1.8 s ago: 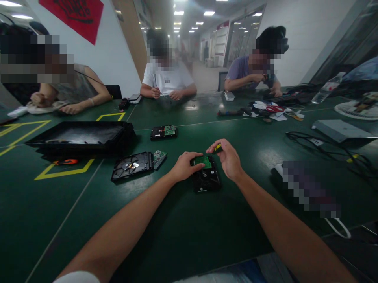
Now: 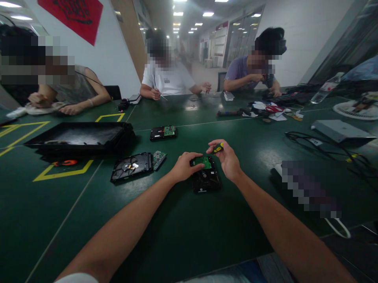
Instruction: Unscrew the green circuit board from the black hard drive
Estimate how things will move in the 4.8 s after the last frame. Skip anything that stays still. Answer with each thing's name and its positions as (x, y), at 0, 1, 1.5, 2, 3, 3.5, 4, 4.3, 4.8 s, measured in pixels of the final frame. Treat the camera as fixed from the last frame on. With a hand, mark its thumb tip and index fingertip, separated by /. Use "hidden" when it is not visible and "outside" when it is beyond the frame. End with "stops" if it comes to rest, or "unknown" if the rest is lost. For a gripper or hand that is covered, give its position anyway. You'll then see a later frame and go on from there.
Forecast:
right hand: (225, 141)/(211, 145) (223, 142)/(210, 144) (220, 144)/(213, 150) (220, 143)/(210, 145) (216, 145)/(211, 149) (220, 142)/(211, 147) (225, 141)/(212, 145) (219, 143)/(211, 147) (224, 141)/(211, 145)

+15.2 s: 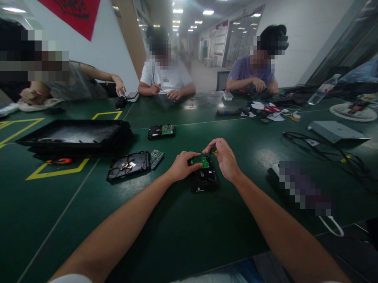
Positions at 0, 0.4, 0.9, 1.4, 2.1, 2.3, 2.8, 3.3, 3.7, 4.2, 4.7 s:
right hand: (219, 142)/(211, 146) (219, 142)/(208, 142) (224, 139)/(210, 142) (216, 143)/(211, 146) (216, 143)/(211, 146) (218, 142)/(211, 144) (218, 142)/(211, 146) (215, 143)/(208, 144) (211, 145)/(210, 147) (218, 141)/(208, 139) (218, 141)/(211, 143)

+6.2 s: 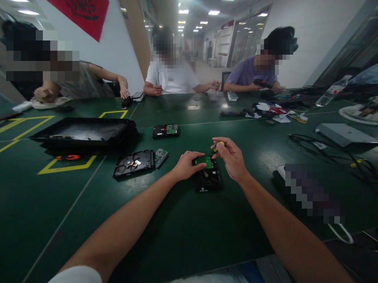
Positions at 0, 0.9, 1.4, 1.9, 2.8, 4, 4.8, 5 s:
right hand: (218, 145)/(214, 141) (221, 143)/(216, 143) (221, 143)/(216, 141) (224, 141)/(217, 139) (222, 142)/(218, 141) (223, 142)/(216, 142) (226, 140)/(220, 141) (222, 142)/(217, 139)

